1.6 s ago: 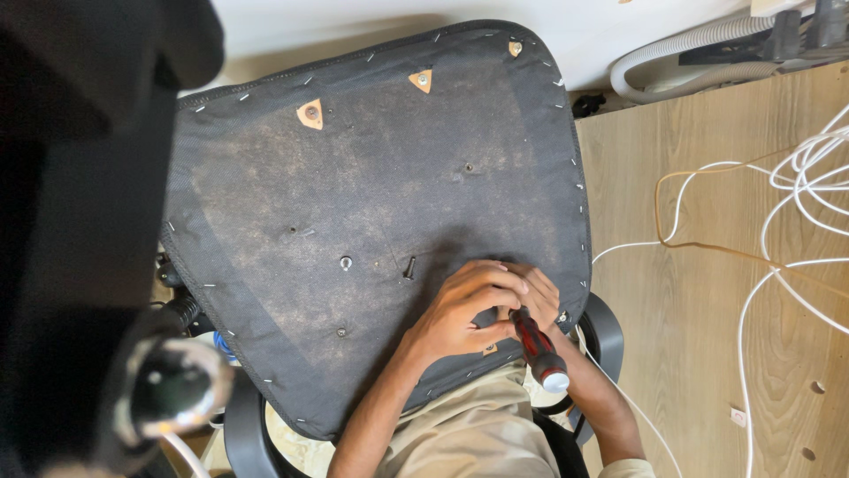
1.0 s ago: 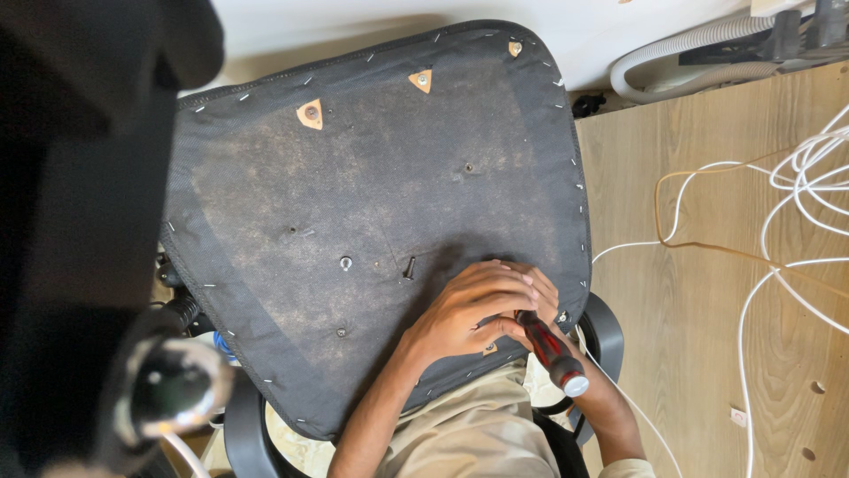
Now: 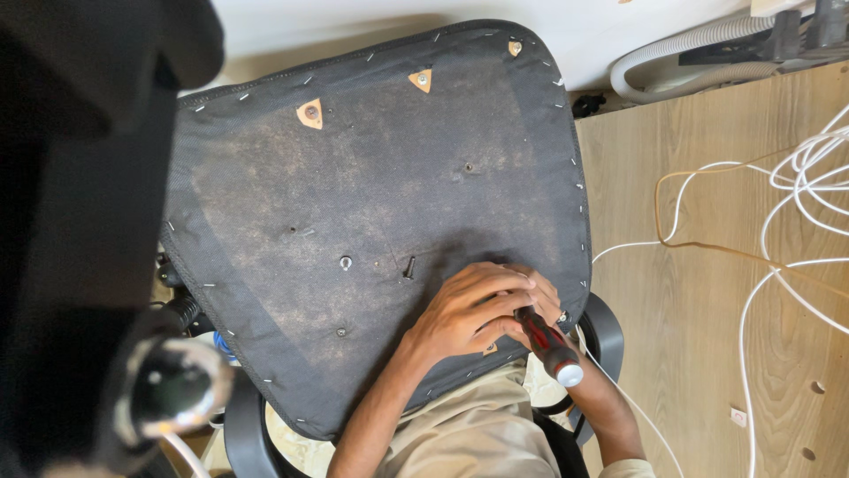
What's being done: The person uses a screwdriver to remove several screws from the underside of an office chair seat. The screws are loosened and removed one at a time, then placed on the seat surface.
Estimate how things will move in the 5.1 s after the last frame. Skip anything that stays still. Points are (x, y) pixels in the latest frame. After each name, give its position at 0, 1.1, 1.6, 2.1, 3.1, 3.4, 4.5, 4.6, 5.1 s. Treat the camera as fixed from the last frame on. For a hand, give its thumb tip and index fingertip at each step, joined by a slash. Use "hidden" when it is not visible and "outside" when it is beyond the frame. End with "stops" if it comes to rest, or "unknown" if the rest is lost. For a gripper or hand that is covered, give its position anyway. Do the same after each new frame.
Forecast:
left hand: (518, 327)/(526, 299) (518, 331)/(533, 289) (522, 325)/(532, 297) (526, 328)/(539, 295) (530, 326)/(537, 296) (524, 328)/(524, 301) (525, 331)/(546, 289) (530, 328)/(549, 295) (525, 330)/(523, 291)
right hand: (492, 296)/(498, 278) (498, 293)/(499, 280) (498, 303)/(504, 285) (501, 282)/(505, 275) (504, 319)/(507, 278) (500, 308)/(509, 284) (504, 286)/(503, 273) (513, 299)/(510, 280) (503, 292)/(512, 287)

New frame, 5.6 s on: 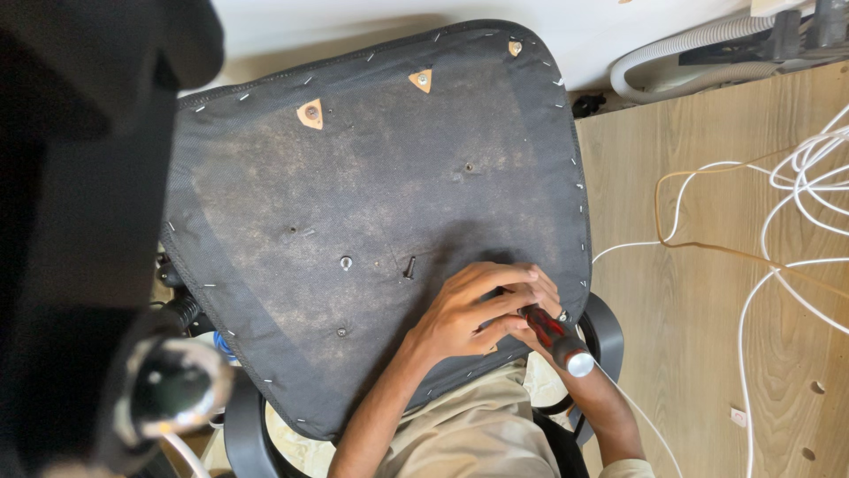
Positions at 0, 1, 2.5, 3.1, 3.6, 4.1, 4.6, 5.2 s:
red and black screwdriver: (549, 331) (547, 332) (551, 341) (539, 346) (557, 335) (543, 342) stops
right hand: (505, 306)/(508, 284) (506, 284)/(505, 281) (499, 293)/(498, 279) (501, 293)/(504, 279) (502, 288)/(505, 281) (500, 295)/(498, 282) (499, 307)/(503, 287) (499, 288)/(509, 282)

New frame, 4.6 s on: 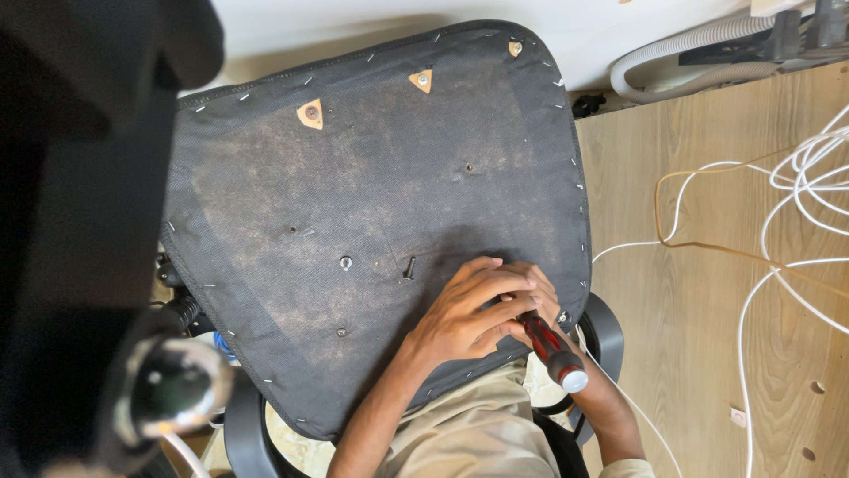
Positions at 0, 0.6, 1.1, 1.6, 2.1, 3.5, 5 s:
left hand: (517, 326)/(530, 305) (521, 329)/(517, 299) (527, 333)/(543, 292) (526, 325)/(526, 295) (527, 336)/(535, 297) (527, 331)/(521, 298) (529, 331)/(538, 301)
right hand: (498, 307)/(502, 287) (499, 288)/(508, 282) (502, 289)/(505, 275) (496, 307)/(504, 282) (497, 294)/(503, 284) (502, 288)/(514, 283) (496, 319)/(499, 281)

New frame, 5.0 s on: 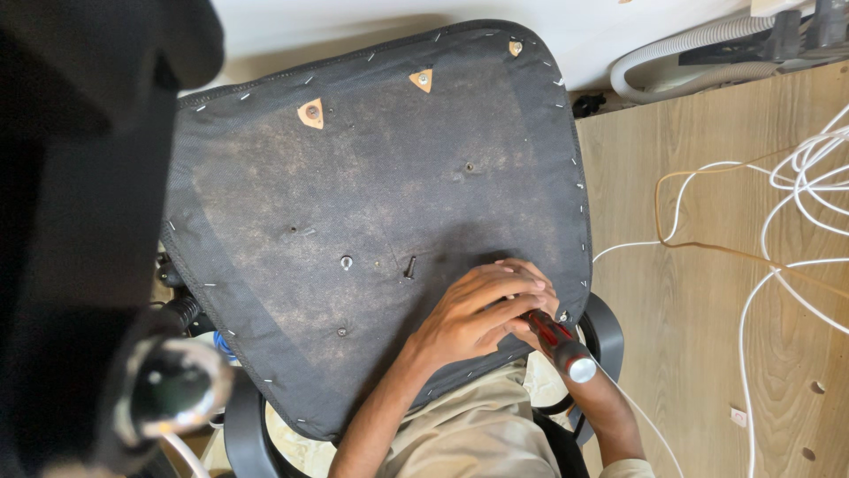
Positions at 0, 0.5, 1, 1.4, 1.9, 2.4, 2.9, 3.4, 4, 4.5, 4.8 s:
left hand: (530, 331)/(538, 301) (532, 330)/(517, 304) (522, 326)/(528, 301) (521, 319)/(543, 301) (529, 324)/(525, 301) (522, 325)/(538, 306) (527, 326)/(517, 302) (532, 332)/(541, 308) (532, 332)/(524, 312) (532, 335)/(545, 307) (532, 335)/(537, 310)
right hand: (496, 319)/(499, 281) (501, 292)/(500, 281) (494, 317)/(495, 287) (495, 310)/(492, 274) (500, 297)/(505, 285) (504, 316)/(507, 286) (505, 311)/(513, 286) (499, 301)/(505, 283) (508, 308)/(519, 287) (501, 322)/(509, 293) (497, 310)/(501, 297)

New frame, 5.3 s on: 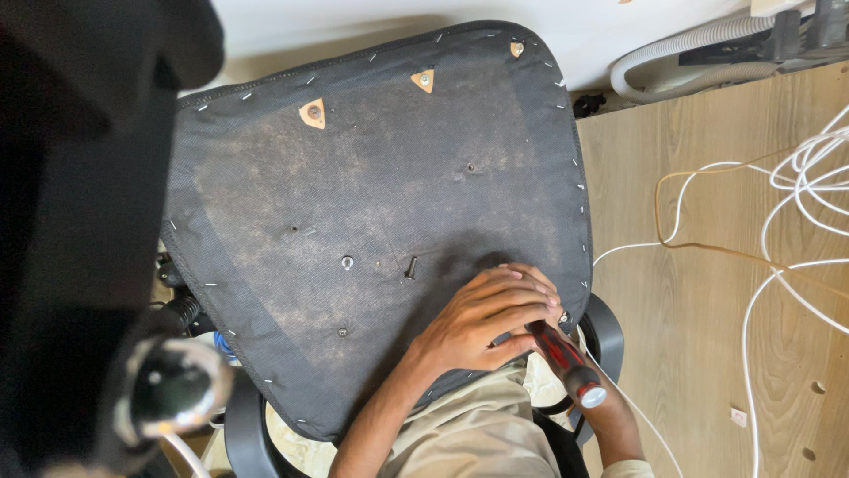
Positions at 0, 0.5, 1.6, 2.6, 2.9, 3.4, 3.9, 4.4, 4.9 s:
red and black screwdriver: (557, 351) (565, 342) (553, 297) (597, 312) (603, 297) (600, 294) (598, 286) stops
silver bolt: hidden hidden hidden hidden (447, 278) (434, 274) (419, 270) (401, 265) (401, 265)
left hand: (536, 345)/(547, 312) (538, 331)/(540, 306) (519, 334)/(516, 257) (475, 289)/(480, 269) (459, 292)/(455, 288) (416, 269)/(416, 255) (417, 266)/(416, 245) (330, 259)/(323, 241) (363, 267)/(353, 264)
right hand: (502, 290)/(508, 276) (498, 303)/(501, 291) (512, 284)/(507, 279) (524, 291)/(519, 287) (520, 286)/(521, 279) (522, 276)/(524, 272) (521, 271)/(523, 267) stops

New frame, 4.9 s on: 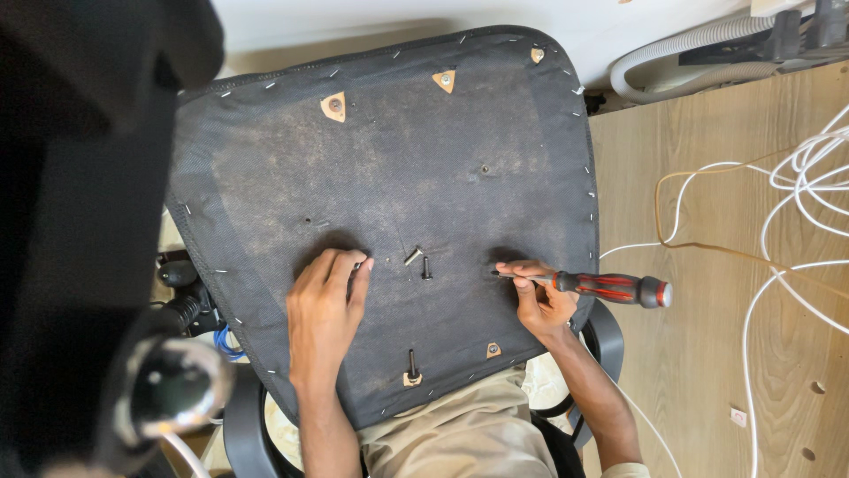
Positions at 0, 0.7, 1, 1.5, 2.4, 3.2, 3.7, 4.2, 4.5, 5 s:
red and black screwdriver: (594, 285) (599, 282) (598, 281) (620, 243) (596, 197) (575, 194) (570, 194) (570, 190) (540, 190) (563, 182)
left hand: (368, 263)/(358, 260) (431, 296)/(431, 274) (431, 284)/(449, 249) (478, 224)/(495, 201) (465, 177)/(480, 152) (470, 177)/(485, 149) (485, 175)/(487, 154) (480, 173)/(484, 153) (489, 177)/(483, 158) (486, 175)/(489, 162)
right hand: (519, 273)/(519, 268) (521, 275)/(521, 268) (520, 275)/(522, 268) (539, 248)/(539, 242) (517, 172)/(520, 169) (505, 172)/(509, 172) (499, 174)/(510, 171) (507, 170)/(504, 172) (492, 174)/(499, 172) (493, 171)/(505, 169)

